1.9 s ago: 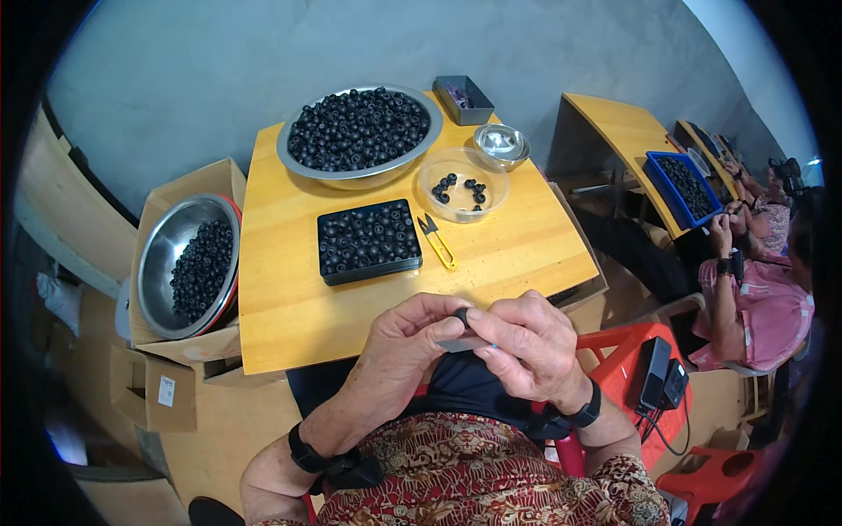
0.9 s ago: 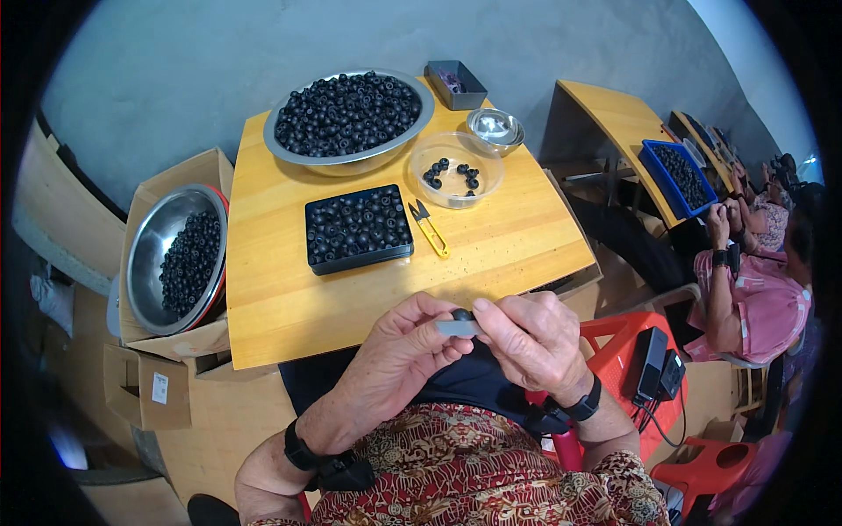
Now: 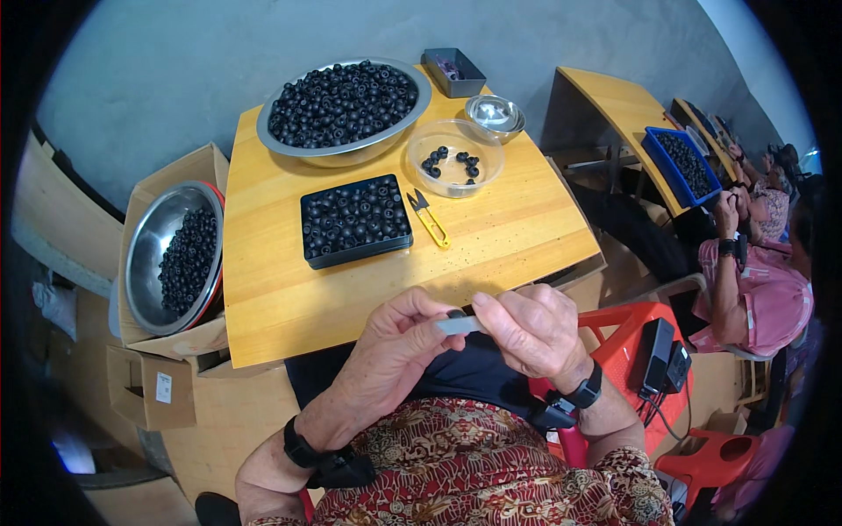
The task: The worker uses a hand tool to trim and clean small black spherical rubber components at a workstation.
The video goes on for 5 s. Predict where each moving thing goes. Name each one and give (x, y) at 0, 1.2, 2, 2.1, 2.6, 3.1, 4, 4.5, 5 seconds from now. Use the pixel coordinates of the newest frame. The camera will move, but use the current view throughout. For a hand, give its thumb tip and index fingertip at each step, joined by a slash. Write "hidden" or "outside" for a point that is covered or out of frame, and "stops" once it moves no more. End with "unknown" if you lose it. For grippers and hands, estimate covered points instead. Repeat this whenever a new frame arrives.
blue-handled utility knife: (475, 323) (492, 325) (492, 313) (491, 313) (473, 318) (470, 312) (470, 287) (476, 325) (472, 323)
left hand: (441, 323)/(448, 316) (442, 308)/(447, 307) (456, 319)/(452, 296) (456, 324)/(451, 302) (450, 318)/(450, 303) (442, 314)/(441, 297) (455, 326)/(455, 309) (441, 317)/(442, 299) (442, 322)/(445, 306)
right hand: (495, 327)/(479, 298) (472, 332)/(468, 302) (474, 329)/(470, 298) (474, 327)/(470, 296) (481, 327)/(479, 292) (482, 320)/(478, 288) (489, 303)/(481, 275) (490, 324)/(483, 294) (489, 325)/(476, 295)

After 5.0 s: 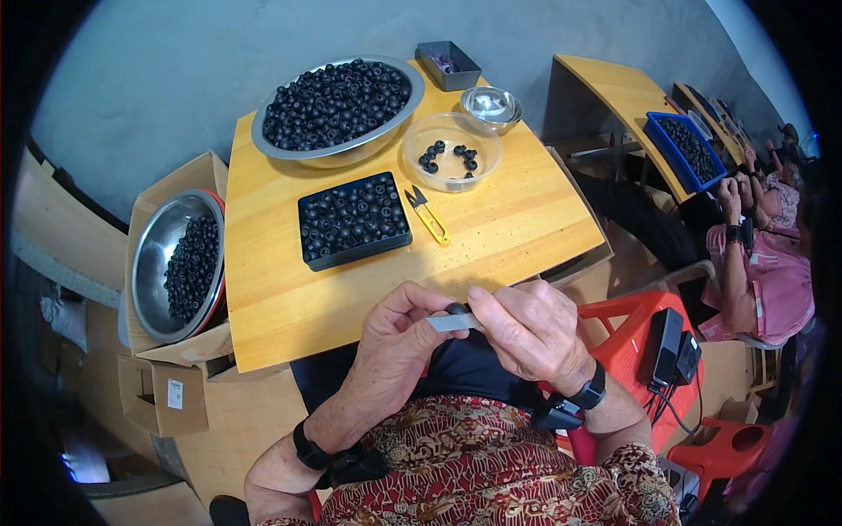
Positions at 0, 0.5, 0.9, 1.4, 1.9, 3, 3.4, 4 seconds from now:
blue-handled utility knife: (471, 321) (488, 297) (477, 342) (474, 331) (481, 328) (489, 322) (492, 310) (465, 310)
black rubber ball piece: (457, 310) (459, 314) (458, 313) (459, 310) (458, 305) (472, 308) (472, 298) (454, 298)
left hand: (439, 322)/(443, 305) (445, 319)/(448, 305) (442, 312)/(448, 310) (445, 304)/(454, 292) (447, 310)/(458, 296) (456, 308)/(465, 302) (455, 288)/(467, 290) (443, 298)/(447, 296)
right hand: (490, 323)/(473, 293) (490, 308)/(485, 274) (475, 336)/(467, 304) (475, 325)/(464, 296) (479, 323)/(471, 299) (474, 327)/(475, 291) (477, 318)/(479, 282) (458, 314)/(458, 284)

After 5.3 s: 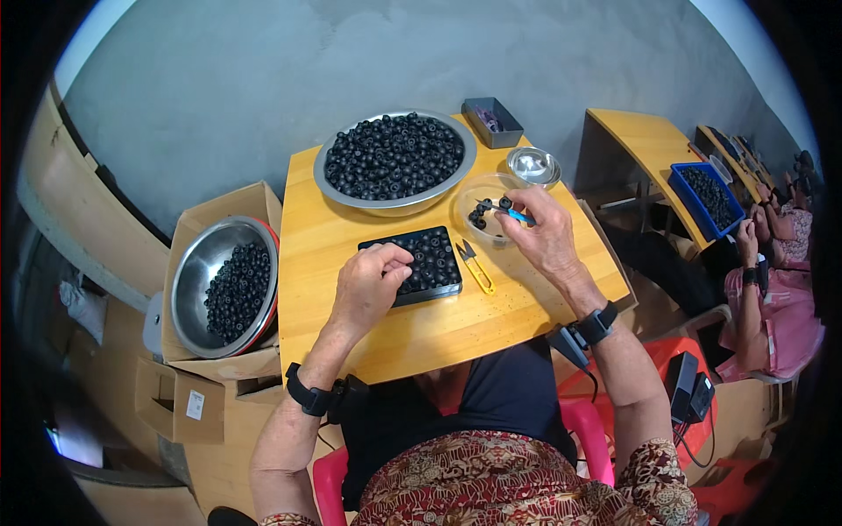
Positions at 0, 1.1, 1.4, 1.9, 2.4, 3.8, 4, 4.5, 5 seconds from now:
blue-handled utility knife: (510, 213) (516, 275) (499, 312) (523, 331) (531, 336) (526, 332) (517, 335) (519, 334) (511, 338)
black rubber ball piece: hidden hidden (480, 305) (502, 321) (509, 326) (505, 330) (507, 335) (509, 338) (505, 332)
left hand: (404, 267)/(405, 260) (425, 274)/(424, 262) (472, 298)/(473, 292) (494, 330)/(497, 313) (497, 342)/(504, 319) stops
right hand: (506, 216)/(512, 199) (505, 280)/(502, 267) (488, 319)/(478, 290) (505, 341)/(508, 310) (513, 347)/(516, 313) (530, 343)/(541, 325) (521, 352)/(531, 330) (521, 348)/(530, 329) (518, 351)/(524, 332)

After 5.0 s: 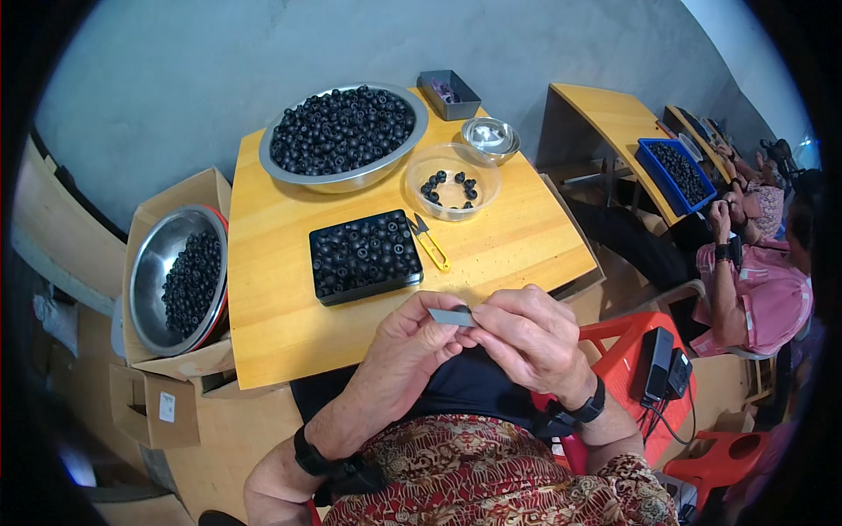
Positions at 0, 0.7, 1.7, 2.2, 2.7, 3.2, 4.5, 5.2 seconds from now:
blue-handled utility knife: (468, 320) (474, 307) (470, 323) (475, 307) (515, 323) (492, 357) (494, 348) (515, 333)
black rubber ball piece: (462, 313) (473, 340) (465, 321) (484, 361) (469, 326) (471, 327) (475, 329) (479, 329)
left hand: (446, 324)/(456, 305) (458, 338)/(471, 324) (447, 327)/(455, 316) (468, 356)/(478, 351) (453, 326)/(461, 315) (459, 328)/(462, 325) (468, 337)/(467, 315) (469, 344)/(472, 319)
right hand: (478, 333)/(482, 313) (490, 327)/(485, 304) (482, 341)/(484, 322) (495, 321)/(487, 300) (485, 339)/(496, 303) (484, 349)/(480, 327) (488, 348)/(481, 321) (489, 342)/(499, 310)

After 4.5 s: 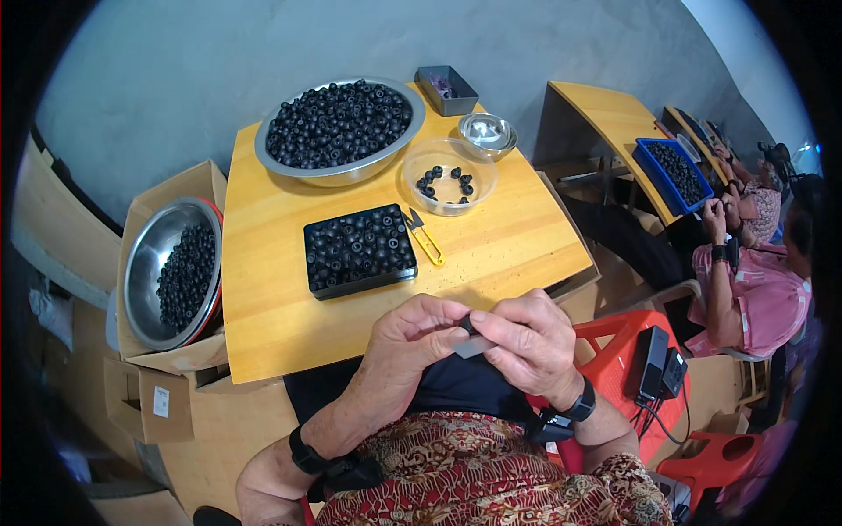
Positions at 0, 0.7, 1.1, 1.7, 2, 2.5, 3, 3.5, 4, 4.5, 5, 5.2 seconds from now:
blue-handled utility knife: (488, 343) (510, 329) (497, 350) (512, 319) (525, 291) (511, 305) (492, 328) (494, 321) (501, 321) (493, 319) (485, 321) (483, 323)
left hand: (462, 332)/(461, 310) (463, 339)/(466, 314) (465, 339)/(465, 314) (464, 340)/(457, 314) (465, 344)/(460, 315) (455, 328)/(460, 309) (452, 333)/(457, 309) (454, 320)/(464, 313) (459, 325)/(468, 318) (452, 314)/(464, 320) (446, 324)/(454, 316) (446, 325)/(453, 314)
right hand: (482, 343)/(476, 315) (484, 337)/(494, 305) (483, 348)/(483, 322) (483, 332)/(494, 301) (506, 311)/(508, 286) (495, 320)/(496, 289) (472, 342)/(471, 309) (470, 344)/(470, 307) (471, 341)/(477, 309) (470, 337)/(470, 309) (470, 334)/(465, 305) (466, 337)/(464, 305)

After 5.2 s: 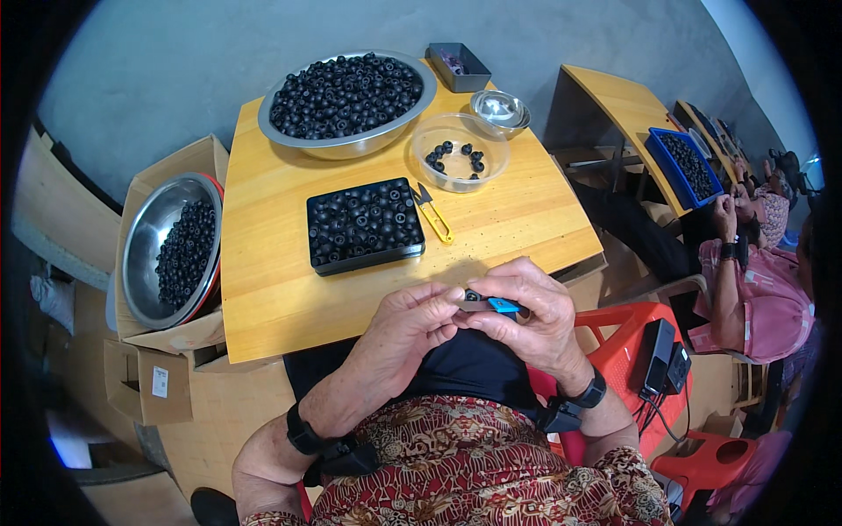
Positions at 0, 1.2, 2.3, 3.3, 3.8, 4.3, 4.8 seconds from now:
blue-handled utility knife: (493, 305) (486, 310) (520, 219) (509, 198) (480, 268) (483, 281) (492, 315)
black rubber ball piece: (472, 297) (471, 295) (504, 198) hidden hidden hidden hidden
black rubber ball piece: hidden hidden hidden hidden (446, 269) (455, 286) (463, 297)
left hand: (454, 306)/(461, 295) (454, 294)/(463, 289) (373, 226)/(381, 218) (384, 229)/(384, 216) (438, 273)/(439, 256) (446, 293)/(452, 267) (455, 306)/(461, 284)
right hand: (475, 320)/(475, 285) (475, 317)/(481, 287) (508, 220)/(515, 191) (492, 201)/(493, 187) (457, 282)/(453, 262) (465, 295)/(460, 268) (481, 317)/(475, 288)

